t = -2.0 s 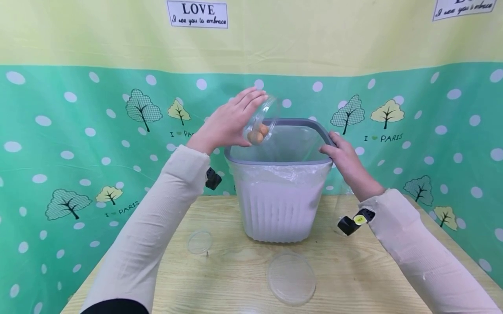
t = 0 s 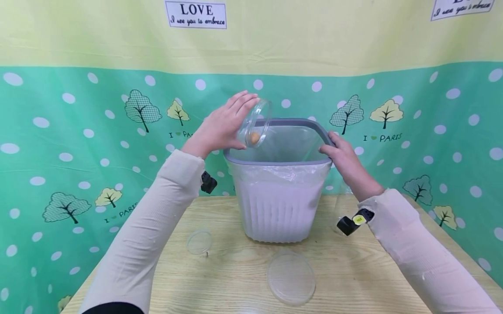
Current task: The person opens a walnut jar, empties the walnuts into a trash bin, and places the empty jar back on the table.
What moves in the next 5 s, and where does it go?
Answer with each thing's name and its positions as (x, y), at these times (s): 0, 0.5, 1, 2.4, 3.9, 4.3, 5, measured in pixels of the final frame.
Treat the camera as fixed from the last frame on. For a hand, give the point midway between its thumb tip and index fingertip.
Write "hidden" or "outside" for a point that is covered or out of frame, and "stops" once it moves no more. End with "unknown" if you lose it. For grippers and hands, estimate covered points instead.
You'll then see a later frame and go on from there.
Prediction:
clear plastic jar: (254, 122) (258, 121) (260, 121) (256, 120) (206, 117) (192, 135) (193, 172)
left hand: (249, 125) (254, 124) (257, 125) (251, 123) (197, 115) (181, 133) (183, 173)

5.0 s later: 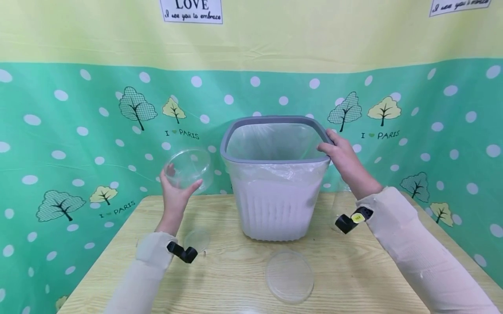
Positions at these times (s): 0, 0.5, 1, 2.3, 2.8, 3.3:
clear plastic jar: (189, 171) (203, 189) (209, 197) (212, 208) (214, 209) (218, 209)
left hand: (180, 171) (191, 190) (196, 197) (202, 205) (204, 206) (208, 210)

